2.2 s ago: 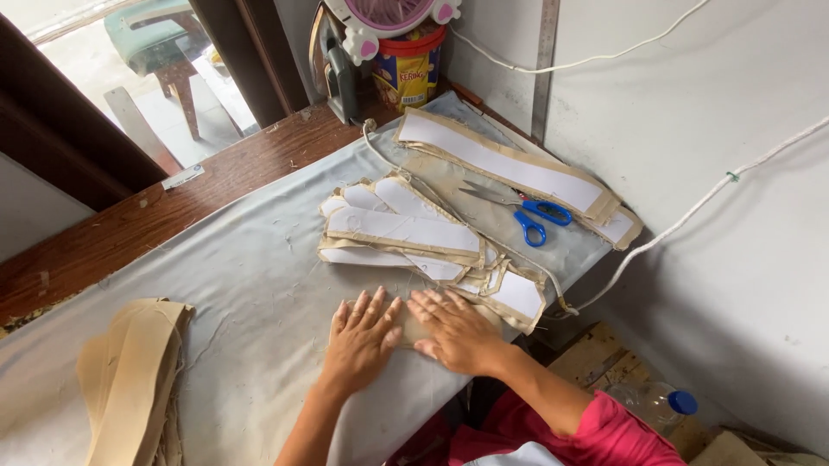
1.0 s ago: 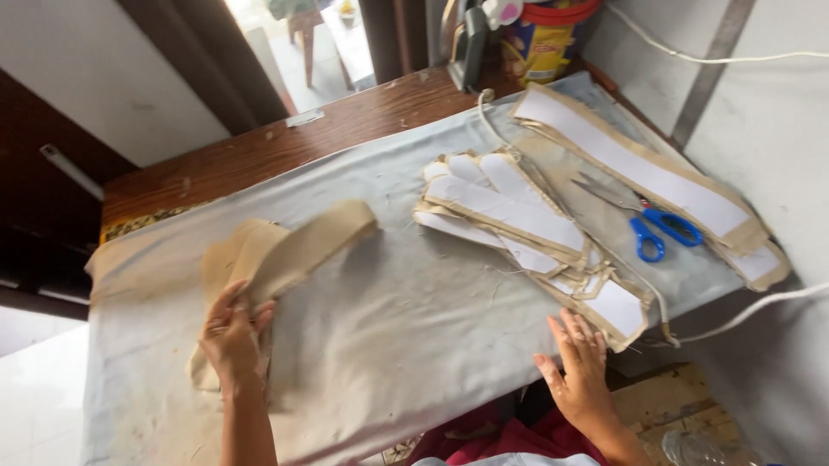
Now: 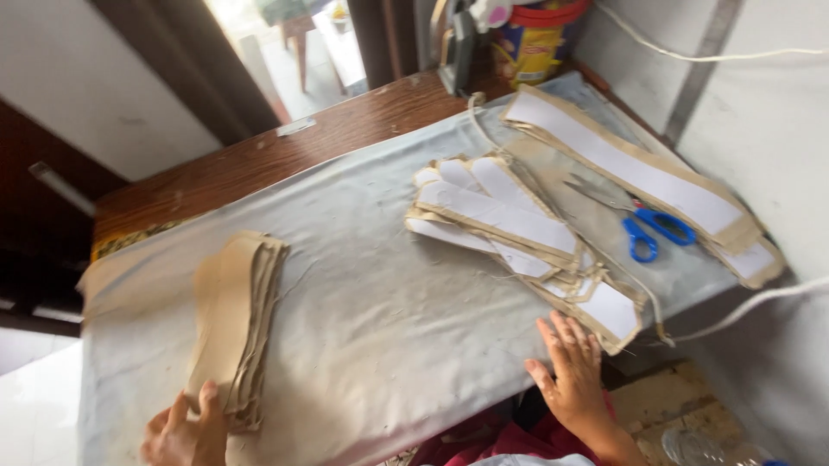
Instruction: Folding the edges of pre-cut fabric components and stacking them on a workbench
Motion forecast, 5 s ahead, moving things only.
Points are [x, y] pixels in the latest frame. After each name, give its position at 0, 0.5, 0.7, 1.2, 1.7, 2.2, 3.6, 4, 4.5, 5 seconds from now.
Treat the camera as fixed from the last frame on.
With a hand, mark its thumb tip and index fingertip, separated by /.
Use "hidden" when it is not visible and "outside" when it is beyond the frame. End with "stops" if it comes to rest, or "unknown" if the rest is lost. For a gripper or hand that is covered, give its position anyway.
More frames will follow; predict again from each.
beige fabric cuff piece with white interfacing: [497, 216] [493, 220] [491, 213] [508, 238] [527, 303] [517, 330] [511, 393] [505, 394] [505, 383] [525, 399]
left hand: [207, 383]/[210, 411] [337, 362]/[328, 351] [431, 355]/[429, 338] [526, 310]/[515, 284] [489, 258]/[476, 254] [491, 271]/[469, 270] [514, 354]/[502, 363] [509, 367]/[502, 366] [498, 375]/[484, 372] [528, 384]/[506, 341]
right hand: [531, 363]/[538, 325] [538, 262]/[557, 231] [526, 245]/[547, 210] [550, 260]/[552, 256] [566, 346]/[558, 315] [539, 358]/[527, 339] [553, 361]/[526, 354] [517, 352]/[518, 364] [516, 373]/[526, 369] [543, 379]/[544, 372]

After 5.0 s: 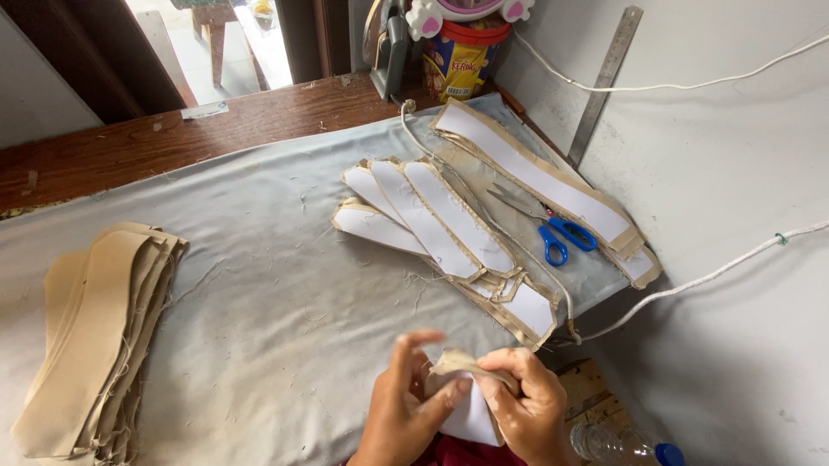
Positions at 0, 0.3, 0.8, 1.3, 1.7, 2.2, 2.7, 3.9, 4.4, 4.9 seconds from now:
beige fabric cuff piece with white interfacing: [466, 395] [445, 397] [426, 366] [443, 362] [461, 393] [455, 402] [462, 404] [465, 402] [446, 382] [450, 383]
left hand: [465, 382]/[443, 340] [450, 377]/[423, 354] [407, 327]/[392, 289] [425, 355]/[416, 304] [436, 381]/[457, 341] [431, 364]/[453, 380] [451, 381]/[458, 384] [453, 375]/[463, 358] [440, 363]/[445, 359] [453, 370]/[457, 365]
right hand: [481, 375]/[481, 368] [487, 397]/[463, 360] [480, 462]/[456, 431] [448, 360]/[471, 336] [484, 345]/[469, 338] [473, 335]/[463, 347] [469, 334]/[460, 349] [469, 325]/[458, 340] [500, 350]/[488, 342] [470, 372]/[475, 369]

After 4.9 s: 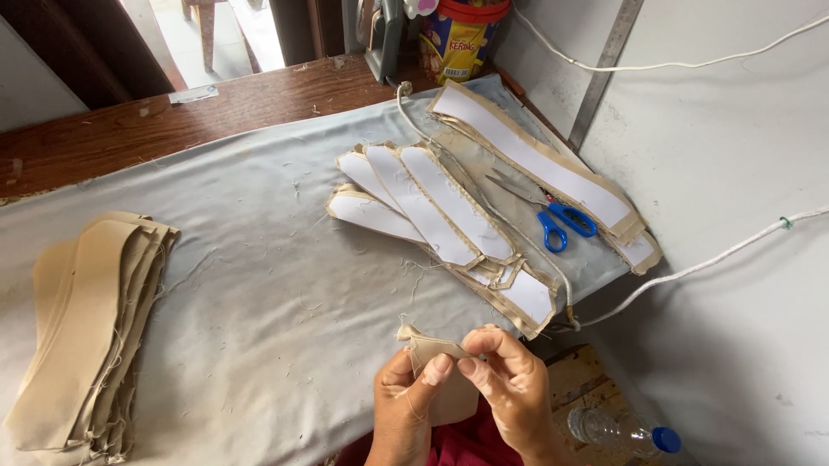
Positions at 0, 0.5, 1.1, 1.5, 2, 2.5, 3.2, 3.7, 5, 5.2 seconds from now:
beige fabric cuff piece with white interfacing: [443, 373] [463, 380] [428, 372] [403, 346] [398, 310] [376, 312] [372, 363] [385, 346] [314, 281] [194, 252]
left hand: [446, 360]/[450, 354] [446, 363]/[443, 364] [379, 339]/[392, 329] [308, 319]/[319, 317] [297, 328]/[256, 321] [419, 360]/[412, 339] [421, 378]/[431, 351] [434, 360]/[426, 358] [242, 326]/[242, 307] [127, 308]/[115, 293]
right hand: [463, 362]/[468, 359] [468, 356]/[466, 357] [455, 380]/[472, 395] [483, 339]/[483, 347] [474, 325]/[464, 326] [449, 351]/[423, 329] [424, 371]/[427, 362] [473, 324]/[459, 334] [459, 375]/[484, 322] [458, 377]/[483, 324]

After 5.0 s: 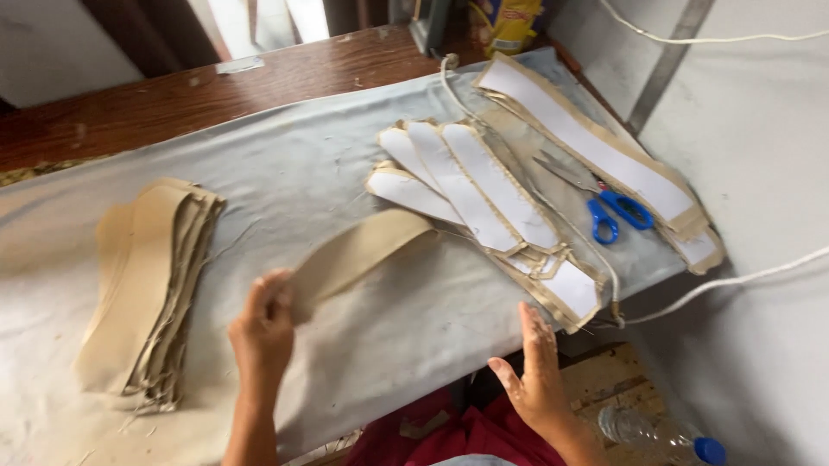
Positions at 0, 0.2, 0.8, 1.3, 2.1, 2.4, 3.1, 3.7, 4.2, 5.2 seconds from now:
beige fabric cuff piece with white interfacing: [352, 256] [242, 220] [137, 281] stops
beige fabric cuff piece with white interfacing: [500, 186] [500, 186] [500, 186] [500, 186] [496, 310] [473, 348] [497, 361] [477, 381] [498, 374] [483, 371]
left hand: [284, 294]/[285, 276] [183, 268]/[173, 253] [75, 370]/[29, 364] [337, 331]/[335, 318] [469, 316]/[472, 307] [475, 340]/[473, 318] [440, 335]/[448, 319] [416, 317]/[412, 319] [490, 361]/[477, 368] [491, 377]/[487, 368]
right hand: [493, 362]/[523, 312] [492, 364]/[522, 313] [527, 317]/[530, 292] [529, 246]/[539, 215] [509, 391]/[493, 364] [531, 379]/[529, 331] [500, 370]/[483, 343] [491, 396]/[472, 382] [502, 359]/[504, 334] [523, 381]/[509, 363]

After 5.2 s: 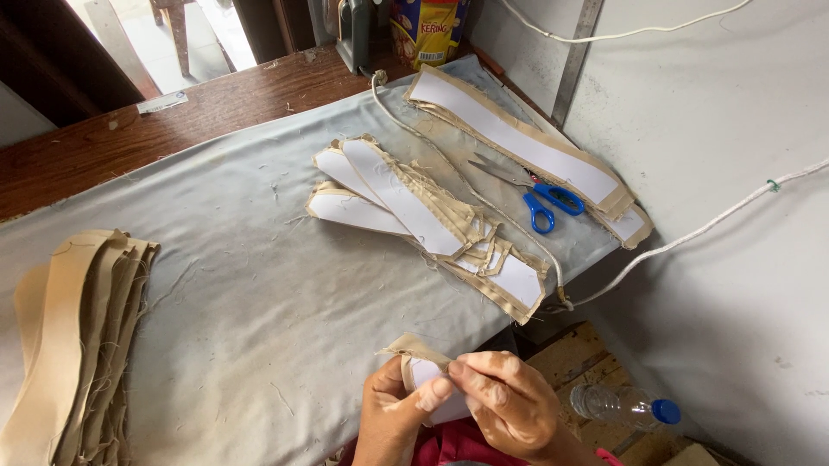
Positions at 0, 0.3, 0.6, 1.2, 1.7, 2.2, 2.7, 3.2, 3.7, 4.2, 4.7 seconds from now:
beige fabric cuff piece with white interfacing: [434, 379] [435, 374] [441, 397] [445, 393] [451, 385] [473, 366] [445, 345] [461, 383] [458, 410] [464, 409] [447, 379]
left hand: [447, 383]/[444, 374] [448, 382]/[447, 379] [447, 389]/[445, 391] [427, 376]/[415, 376] [416, 381]/[405, 388] [431, 343]/[503, 358] [439, 350]/[415, 316] [435, 361]/[448, 346] [432, 370]/[418, 407] [464, 394]/[477, 407] [439, 366]/[449, 360]
right hand: [473, 383]/[457, 367] [478, 350]/[443, 321] [436, 360]/[437, 371] [466, 373]/[465, 382] [455, 381]/[449, 357] [519, 449]/[495, 432] [464, 363]/[481, 330] [482, 362]/[468, 350] [484, 351]/[470, 345] [480, 345]/[465, 351] [496, 373]/[475, 356]

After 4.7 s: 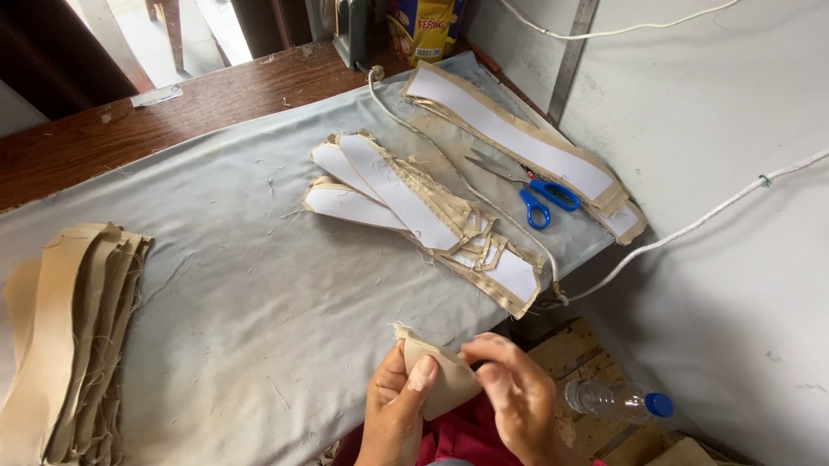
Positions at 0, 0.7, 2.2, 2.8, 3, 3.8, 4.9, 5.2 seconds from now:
beige fabric cuff piece with white interfacing: [438, 375] [441, 391] [375, 331] [375, 320] [367, 322] [366, 332] [371, 358] [372, 359]
left hand: [430, 362]/[440, 356] [421, 362]/[417, 361] [269, 319]/[275, 328] [266, 333]/[232, 329] [381, 365]/[370, 346] [404, 367]/[417, 348] [435, 368]/[423, 336] [440, 370]/[426, 338]
right hand: [486, 368]/[466, 352] [476, 343]/[457, 336] [460, 315]/[455, 313] [463, 317]/[443, 325] [447, 331]/[428, 328] [438, 333]/[398, 343] [484, 336]/[465, 342] [455, 362]/[453, 364]

